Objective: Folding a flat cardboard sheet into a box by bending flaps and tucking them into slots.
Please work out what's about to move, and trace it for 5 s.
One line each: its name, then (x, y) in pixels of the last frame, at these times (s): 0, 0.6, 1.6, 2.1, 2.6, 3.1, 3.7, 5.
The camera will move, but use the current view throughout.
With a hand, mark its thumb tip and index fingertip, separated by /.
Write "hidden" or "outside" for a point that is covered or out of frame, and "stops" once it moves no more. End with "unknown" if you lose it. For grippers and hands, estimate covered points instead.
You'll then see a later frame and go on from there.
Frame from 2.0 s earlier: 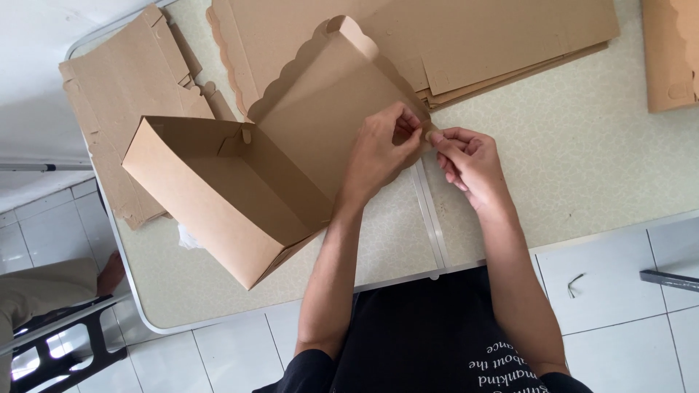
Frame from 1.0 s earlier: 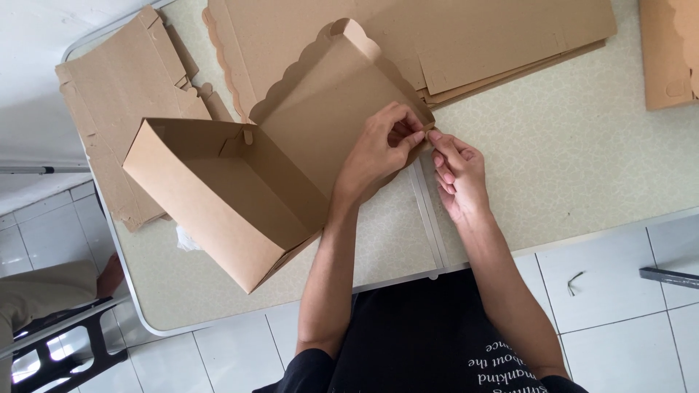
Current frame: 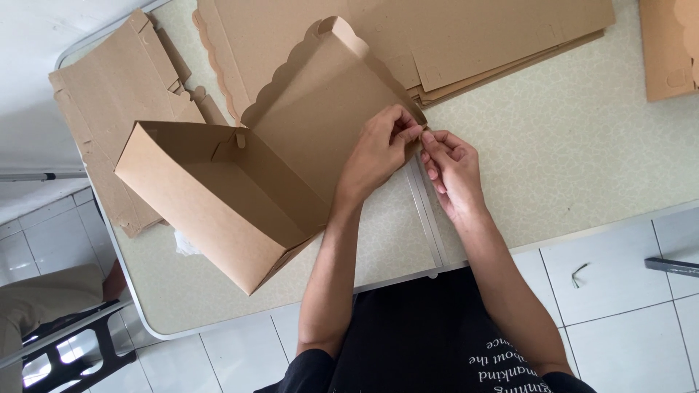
left hand: (420, 126)/(418, 132) (412, 124)/(423, 124) (418, 129)/(419, 129) (419, 136)/(422, 133) (417, 136)/(420, 138) (414, 143)/(418, 146) (415, 140)/(411, 140) (413, 146)/(410, 143)
right hand: (425, 134)/(421, 140) (428, 134)/(426, 143) (422, 144)/(417, 148) (422, 140)/(419, 148) (421, 143)/(418, 148) (421, 147)/(417, 153) (420, 145)/(423, 155) (427, 143)/(425, 143)

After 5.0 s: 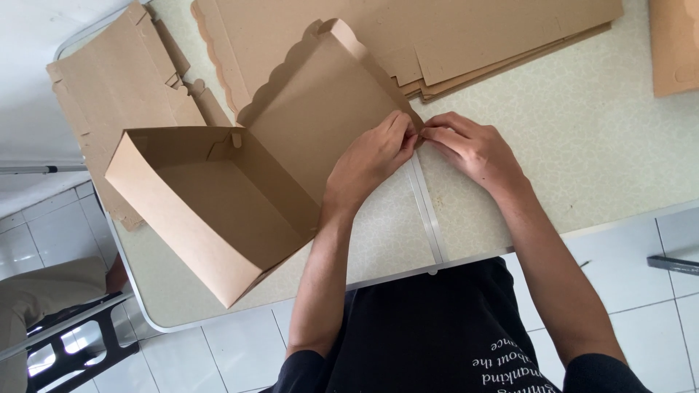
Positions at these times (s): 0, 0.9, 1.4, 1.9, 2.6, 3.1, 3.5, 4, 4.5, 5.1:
brown cardboard box with scalloped lid: (270, 165) (270, 164) (272, 161) (269, 160) (270, 161) (272, 161) (273, 163) (274, 165) (278, 169) (284, 174)
left hand: (414, 141)/(410, 138) (406, 139)/(404, 139) (404, 132)/(403, 138) (401, 131)/(398, 137) (410, 149)/(403, 149) (411, 146)/(405, 148) (397, 148)/(401, 150) (404, 151)/(406, 156) (410, 160)/(413, 162) (419, 182)/(414, 183)
right hand: (428, 138)/(425, 138) (421, 136)/(424, 143) (411, 130)/(418, 133) (417, 128)/(418, 135) (418, 130)/(418, 134) (421, 128)/(420, 132) (422, 133)/(421, 135) (421, 130)/(421, 134) (427, 147)/(425, 147) (429, 173)/(426, 169)

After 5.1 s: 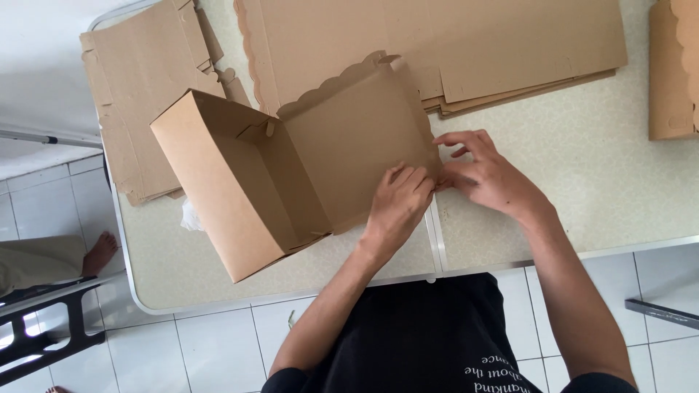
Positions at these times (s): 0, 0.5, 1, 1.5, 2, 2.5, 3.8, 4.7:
brown cardboard box with scalloped lid: (303, 167) (301, 175) (297, 179) (292, 179) (290, 184) (287, 188) stops
left hand: (429, 191)/(425, 191) (426, 219)/(419, 213) (369, 94)/(369, 76) (378, 88)/(383, 95) (373, 90)/(377, 91) (379, 96)/(376, 101) (381, 98)/(378, 109) (378, 98)/(371, 114)
right hand: (442, 182)/(440, 179) (433, 148)/(432, 117) (409, 89)/(409, 93) (397, 102)/(392, 101) (397, 108)/(394, 106) (395, 118)/(392, 117) (386, 113)/(381, 118) (396, 119)/(388, 120)

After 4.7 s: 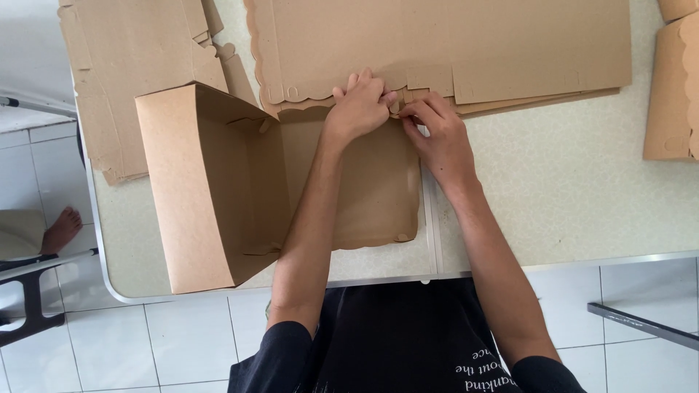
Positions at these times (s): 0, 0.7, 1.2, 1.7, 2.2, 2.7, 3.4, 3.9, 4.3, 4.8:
brown cardboard box with scalloped lid: (286, 183) (288, 185) (285, 185) (286, 186) (288, 185) (293, 186) (315, 134) (335, 67) (335, 78) (334, 80)
left hand: (387, 93)/(379, 109) (391, 110)/(390, 115) (398, 118)/(390, 115) (393, 116)/(398, 106) (382, 102)/(387, 101) (433, 145)/(408, 131) (504, 207)/(515, 202) (395, 164)/(404, 157) (417, 168)/(403, 165) (404, 158)/(393, 168)
right hand: (409, 116)/(401, 117) (403, 117)/(406, 123) (402, 120)/(400, 106) (407, 117)/(401, 114) (404, 107)/(399, 109) (406, 114)/(404, 118) (496, 125)/(511, 123) (414, 133)/(425, 128) (418, 154)/(420, 137) (411, 171)/(412, 140)

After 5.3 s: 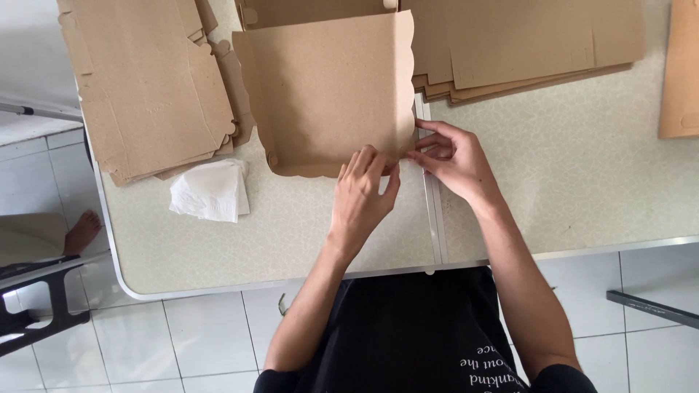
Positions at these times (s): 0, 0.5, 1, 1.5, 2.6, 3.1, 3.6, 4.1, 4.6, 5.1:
left hand: (394, 169)/(392, 170) (392, 161)/(390, 166) (394, 154)/(392, 163) (398, 155)/(395, 161) (401, 151)/(396, 157) (403, 145)/(398, 152) (394, 147)/(396, 149) (399, 152)/(396, 156) (406, 153)/(402, 155) (414, 154)/(410, 156)
right hand: (411, 160)/(414, 123) (414, 156)/(410, 124) (410, 153)/(413, 118) (405, 155)/(414, 120) (404, 153)/(416, 137) (409, 144)/(411, 141) (407, 146)/(412, 142) (405, 146)/(414, 140) (405, 151)/(413, 153) (418, 144)/(428, 152)

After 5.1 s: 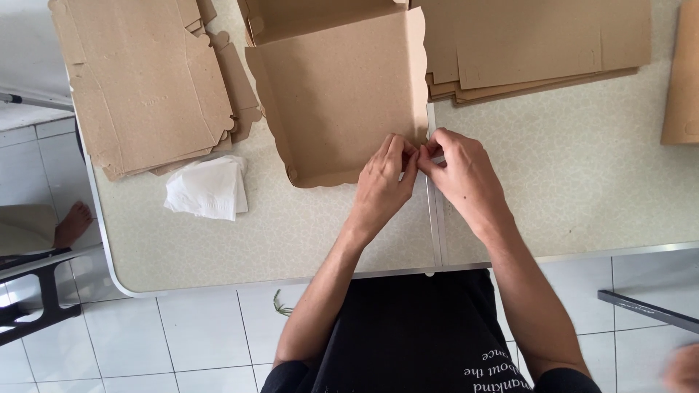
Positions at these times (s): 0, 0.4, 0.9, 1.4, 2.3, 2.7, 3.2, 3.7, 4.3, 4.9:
brown cardboard box with scalloped lid: (336, 68) (338, 66) (339, 62) (338, 64) (334, 64) (335, 65) (332, 65) (325, 68) (326, 71) (316, 68)
left hand: (417, 157)/(412, 158) (416, 150)/(414, 152) (429, 145)/(423, 146) (428, 149)/(422, 150) (417, 146)/(411, 149) (406, 145)/(412, 146) (404, 148)/(407, 145) (404, 171)/(398, 173) (393, 175)/(391, 180) (382, 177)/(377, 186)
right hand: (421, 147)/(430, 155) (420, 154)/(431, 147) (430, 150)/(437, 146) (430, 148)/(434, 148) (423, 147)/(430, 154) (422, 148)/(427, 156) (423, 149)/(428, 159) (405, 157)/(412, 169) (412, 165)/(400, 164) (392, 155)/(398, 163)

